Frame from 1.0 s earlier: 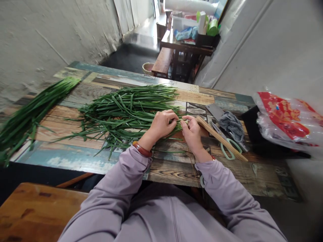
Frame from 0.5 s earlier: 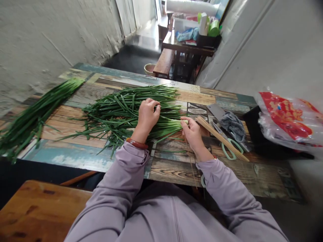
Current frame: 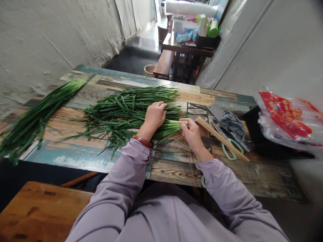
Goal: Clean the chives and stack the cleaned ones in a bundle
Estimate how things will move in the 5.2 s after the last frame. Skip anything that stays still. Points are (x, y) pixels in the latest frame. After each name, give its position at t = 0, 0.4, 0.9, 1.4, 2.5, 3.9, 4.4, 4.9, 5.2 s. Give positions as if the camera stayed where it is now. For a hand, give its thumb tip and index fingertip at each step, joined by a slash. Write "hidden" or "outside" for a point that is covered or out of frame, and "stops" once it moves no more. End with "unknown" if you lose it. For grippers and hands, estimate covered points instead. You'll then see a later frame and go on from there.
bunch of green chives: (151, 132) (151, 132) hidden hidden (145, 133) (145, 133) (145, 132) (145, 133) (143, 129)
single chive stalk: hidden hidden (150, 112) (152, 116) (152, 117) (152, 118) (152, 118) (152, 120) hidden
left hand: (166, 111)/(168, 106) (166, 112)/(166, 114) (168, 112)/(171, 108) (174, 116)/(176, 114) (176, 116)/(179, 118) (177, 117)/(180, 120) (178, 118)/(180, 121) (179, 119)/(180, 121) (176, 118)/(176, 120)

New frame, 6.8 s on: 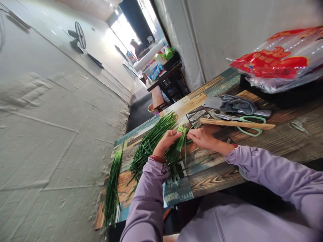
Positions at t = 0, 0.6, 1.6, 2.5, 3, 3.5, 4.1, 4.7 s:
bunch of green chives: (173, 152) (173, 154) (176, 153) (170, 159) (167, 148) (173, 141) (173, 145) (173, 167)
left hand: (185, 134)/(182, 139) (185, 136)/(183, 140) (184, 133)/(182, 132) (187, 145)/(186, 134) (156, 153)/(152, 139) (151, 157)/(142, 148) (166, 151)/(166, 138) (171, 152)/(168, 145)
right hand: (188, 136)/(190, 141) (187, 136)/(190, 142) (189, 134)/(191, 141) (190, 132)/(192, 135) (199, 120)/(197, 122) (203, 112)/(205, 115) (198, 119)/(198, 122) (192, 137)/(193, 140)

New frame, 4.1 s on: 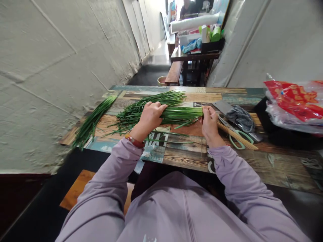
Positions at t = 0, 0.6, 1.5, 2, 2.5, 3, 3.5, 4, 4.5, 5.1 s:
bunch of green chives: (169, 115) (157, 133) (160, 131) (164, 126) (160, 129) (155, 129) (152, 129) stops
left hand: (160, 117)/(166, 107) (163, 121)/(163, 114) (169, 108)/(170, 108) (170, 106)/(171, 107) (178, 115)/(182, 113) (181, 113)/(183, 113) stops
right hand: (205, 107)/(202, 110) (188, 120)/(186, 123) (187, 119)/(186, 123) (190, 115)/(188, 118) (188, 114)/(188, 118) (189, 115)/(190, 117) (189, 116)/(188, 115) (188, 117)/(186, 115) stops

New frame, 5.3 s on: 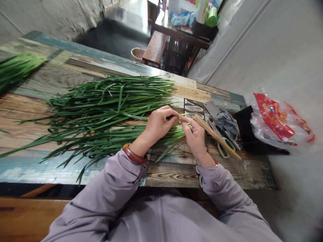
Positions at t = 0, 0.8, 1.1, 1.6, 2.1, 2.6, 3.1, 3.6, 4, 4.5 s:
single chive stalk: hidden hidden hidden hidden hidden hidden hidden hidden (137, 113) (145, 119)
left hand: (176, 117)/(179, 118) (175, 118)/(179, 120) (176, 121)/(180, 123) (176, 121)/(179, 123) (154, 102)/(158, 101) (157, 106)/(156, 109) (152, 105)/(151, 107) (153, 106)/(155, 105) (166, 111)/(169, 111) (174, 116)/(177, 118)

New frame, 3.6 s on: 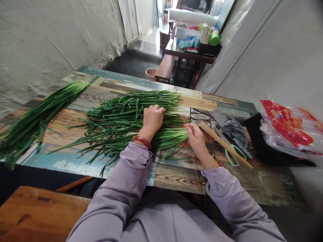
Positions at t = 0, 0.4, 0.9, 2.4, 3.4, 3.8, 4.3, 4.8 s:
single chive stalk: hidden (149, 120) (155, 125) (155, 127) (155, 129) hidden hidden hidden
left hand: (162, 114)/(164, 113) (173, 118)/(176, 119) (180, 122)/(183, 124) (181, 123)/(183, 126) (180, 126)/(183, 129) (172, 116)/(175, 117) (168, 118)/(168, 119) (174, 121)/(176, 121)

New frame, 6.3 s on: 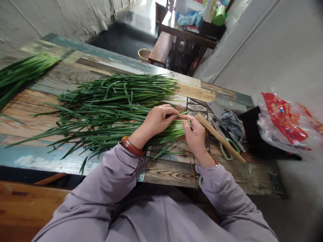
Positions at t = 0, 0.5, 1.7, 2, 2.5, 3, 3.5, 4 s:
bunch of green chives: (127, 133) (127, 133) (127, 133) (128, 129) (121, 124) (119, 123) (128, 129) (128, 129)
left hand: (176, 115)/(179, 118) (177, 115)/(178, 118) (173, 119)/(179, 122) (176, 119)/(178, 119) (166, 108)/(165, 110) (164, 106)/(165, 107) (184, 140)/(184, 139) (177, 114)/(179, 120)
right hand: (184, 121)/(180, 117) (183, 121)/(179, 119) (183, 121)/(183, 119) (193, 117)/(183, 114) (179, 121)/(175, 124) (177, 122)/(172, 127) (178, 122)/(173, 125) (179, 127)/(176, 132)

